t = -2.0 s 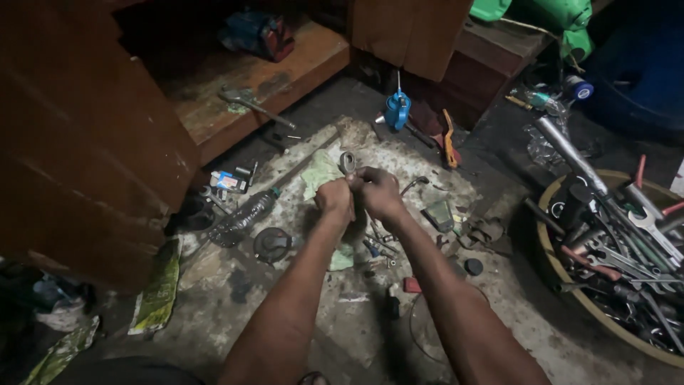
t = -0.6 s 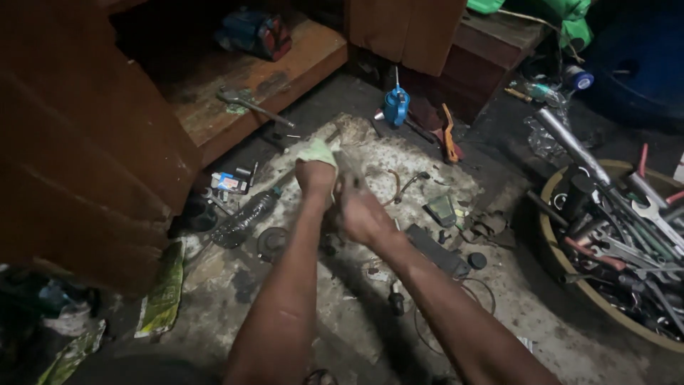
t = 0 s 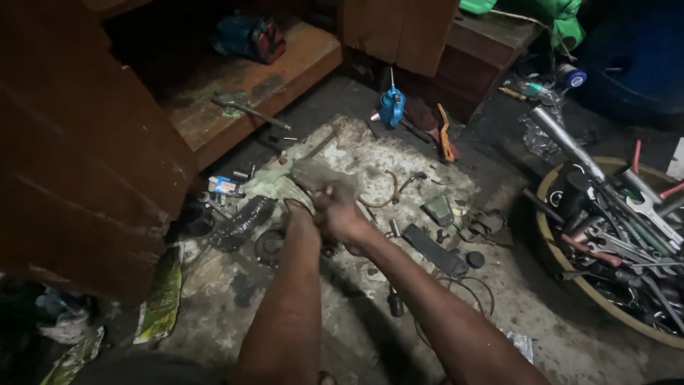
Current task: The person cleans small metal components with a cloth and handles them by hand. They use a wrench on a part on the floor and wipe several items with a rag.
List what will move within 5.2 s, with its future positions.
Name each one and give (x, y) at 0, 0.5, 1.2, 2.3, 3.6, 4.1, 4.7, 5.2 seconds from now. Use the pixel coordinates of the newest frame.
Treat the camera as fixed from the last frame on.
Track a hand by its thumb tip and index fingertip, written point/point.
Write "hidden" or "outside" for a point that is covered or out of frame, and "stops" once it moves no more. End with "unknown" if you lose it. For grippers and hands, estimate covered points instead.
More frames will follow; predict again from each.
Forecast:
pale green rag: (286, 184) (335, 160) (329, 164) (331, 208) (328, 181) (334, 178) (337, 192) (331, 183)
large steel socket: (323, 192) hidden hidden (386, 153) (367, 166) (362, 164) (356, 161) (357, 173)
left hand: (308, 176)/(321, 176) (324, 151)/(333, 157) (309, 132)/(324, 151) (320, 168)/(335, 168) (323, 165)/(334, 158) (337, 167)/(345, 162) (349, 165)/(353, 165) (347, 167)/(351, 170)
right hand: (318, 195)/(320, 200) (332, 196)/(341, 175) (346, 183)/(347, 187) (379, 161)/(386, 148) (373, 166)/(367, 166) (367, 168)/(365, 160) (369, 168)/(365, 165) (364, 170)/(359, 168)

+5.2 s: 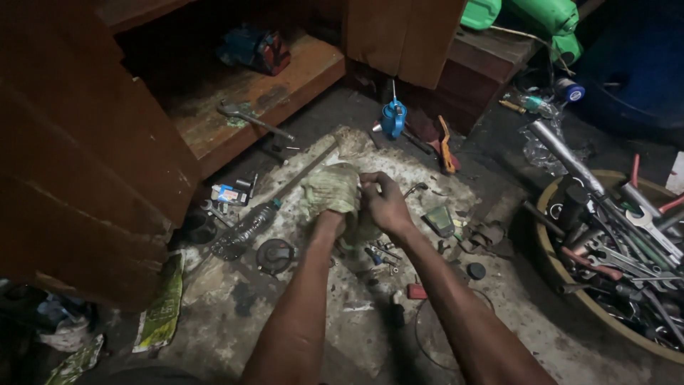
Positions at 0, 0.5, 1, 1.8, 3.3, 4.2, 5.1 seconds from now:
pale green rag: (333, 192) (334, 193) (329, 188) (332, 182) (299, 206) (301, 216) (343, 227)
slim shiny steel socket: (396, 241) (396, 241) (396, 241) (396, 241) (396, 241) hidden (364, 215)
left hand: (350, 177)/(354, 180) (353, 169)/(355, 177) (349, 168)/(353, 176) (350, 175)/(345, 176) (309, 189)/(301, 190) (314, 212)/(308, 204) (355, 201)/(359, 198)
right hand: (367, 182)/(362, 180) (368, 179)/(366, 175) (370, 179)/(364, 175) (367, 193)/(365, 181) (399, 251)/(404, 237) (381, 250)/(387, 237) (372, 220)/(368, 207)

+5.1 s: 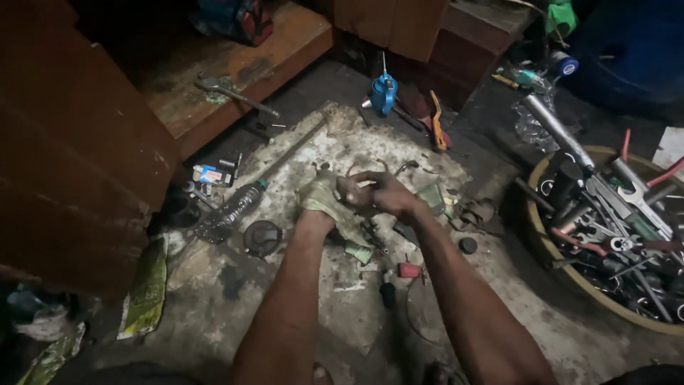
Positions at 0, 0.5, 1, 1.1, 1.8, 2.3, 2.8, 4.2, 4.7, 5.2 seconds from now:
pale green rag: (329, 205) (326, 198) (313, 184) (311, 182) (304, 174) (309, 172) (314, 177) (303, 177) (299, 179) (281, 191)
slim shiny steel socket: (351, 192) (345, 178) (363, 164) (357, 167) (349, 168) (365, 149) (368, 148) hidden hidden hidden
left hand: (342, 179)/(346, 175) (328, 166)/(334, 167) (304, 149)/(313, 148) (303, 144)/(311, 144) (303, 151)/(310, 146) (297, 148)/(307, 140) (297, 151)/(310, 141) (301, 154)/(312, 148) (299, 158)/(307, 152) (292, 173)/(291, 166)
right hand: (360, 198)/(355, 184) (367, 166)/(366, 160) (372, 160)/(369, 159) (366, 164)/(363, 161) (358, 163)/(362, 171) (374, 149)/(368, 161) (369, 156)/(371, 141) (567, 136)/(544, 127) (412, 193)/(413, 188) (363, 232)/(371, 224)

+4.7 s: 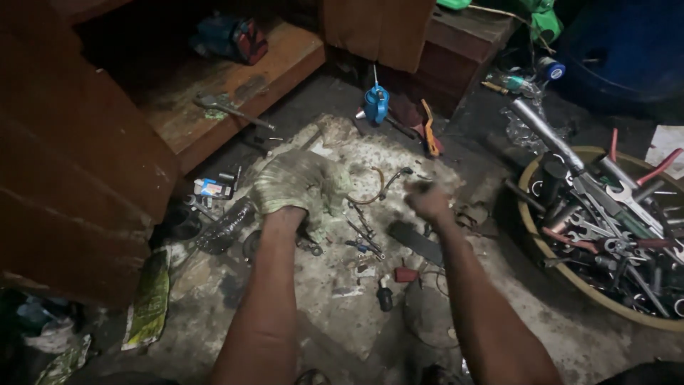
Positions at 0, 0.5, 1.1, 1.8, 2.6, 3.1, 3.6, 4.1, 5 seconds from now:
pale green rag: (297, 186) (280, 198) (277, 201) (317, 190) (314, 193) (307, 189) (320, 191) (306, 190) (324, 181)
small thin metal bit: (368, 228) (364, 226) (360, 225) (333, 166) (331, 174) (348, 169) (365, 165) (358, 163) (347, 161)
left hand: (297, 166)/(305, 160) (290, 181)/(290, 174) (284, 194)/(282, 185) (332, 179)/(333, 170) (321, 165)/(329, 169) (324, 169)/(325, 170) (320, 168)/(325, 166) (330, 174)/(330, 171) (341, 170)/(340, 173)
right hand: (409, 198)/(410, 193) (362, 238)/(370, 230) (360, 228)/(365, 230) (342, 172)/(345, 166) (342, 177)/(339, 174) (334, 171)/(339, 172) (359, 167)/(361, 167) (342, 170)/(341, 168) (354, 159)/(358, 153)

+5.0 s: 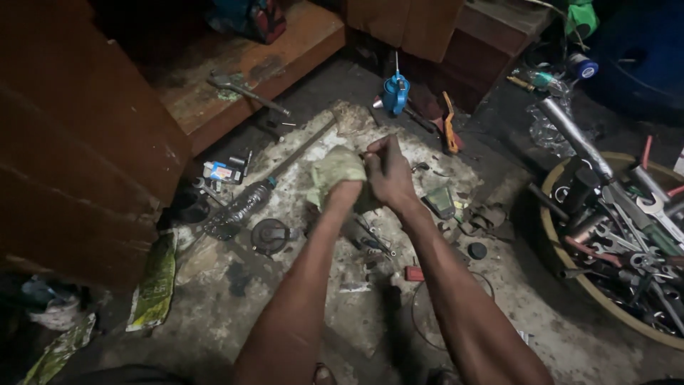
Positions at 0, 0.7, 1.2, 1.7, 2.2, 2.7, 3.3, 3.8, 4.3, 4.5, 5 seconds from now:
pale green rag: (337, 174) (336, 174) (329, 172) (334, 171) (340, 177) (333, 173) (327, 170) (331, 171) (322, 167) (334, 172) (340, 187)
small thin metal bit: (364, 156) (363, 159) (368, 156) (361, 153) (369, 155) (374, 158) (349, 156) (349, 160) (352, 159) (367, 162) (374, 184)
left hand: (355, 163)/(354, 167) (354, 164)/(352, 158) (340, 157)/(338, 158) (346, 154)/(350, 154) (331, 149)/(336, 147) (339, 148)/(347, 150) (326, 147)/(335, 149) (330, 150)/(337, 152) (332, 151)/(335, 151) (345, 150)/(347, 150) (362, 172)/(364, 170)
right hand: (371, 154)/(376, 148) (372, 152)/(385, 139) (365, 159)/(376, 134) (373, 148)/(388, 129) (376, 152)/(385, 136) (371, 156)/(376, 148) (358, 161)/(355, 154) (365, 161)/(361, 161) (381, 154)/(370, 154) (372, 160)/(360, 163) (383, 144)/(372, 154)

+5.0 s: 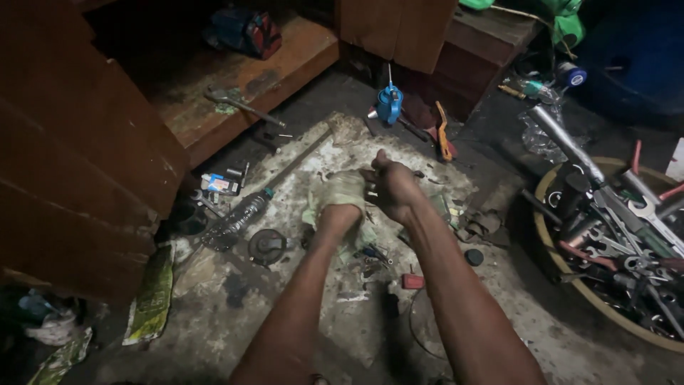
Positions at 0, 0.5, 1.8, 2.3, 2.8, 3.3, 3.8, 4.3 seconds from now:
pale green rag: (340, 196) (341, 205) (341, 208) (340, 202) (322, 194) (303, 188) (301, 200) (315, 208)
small thin metal bit: (373, 192) (395, 170) (383, 165) (375, 190) hidden hidden hidden hidden
slender steel wrench: (377, 253) (377, 253) (377, 253) (377, 253) (377, 253) (377, 253) (367, 237) (349, 189)
left hand: (361, 181)/(364, 179) (331, 172)/(343, 174) (332, 173)/(344, 178) (338, 169)/(346, 176) (312, 164)/(323, 164) (284, 160)/(305, 156) (291, 172)/(301, 171) (334, 191)/(340, 197)
right hand: (381, 153)/(371, 163) (365, 183)/(382, 174) (357, 176)/(375, 174) (379, 176)/(386, 180) (650, 182)/(639, 181) (496, 167)/(506, 166) (369, 244)/(375, 240) (354, 201)/(359, 197)

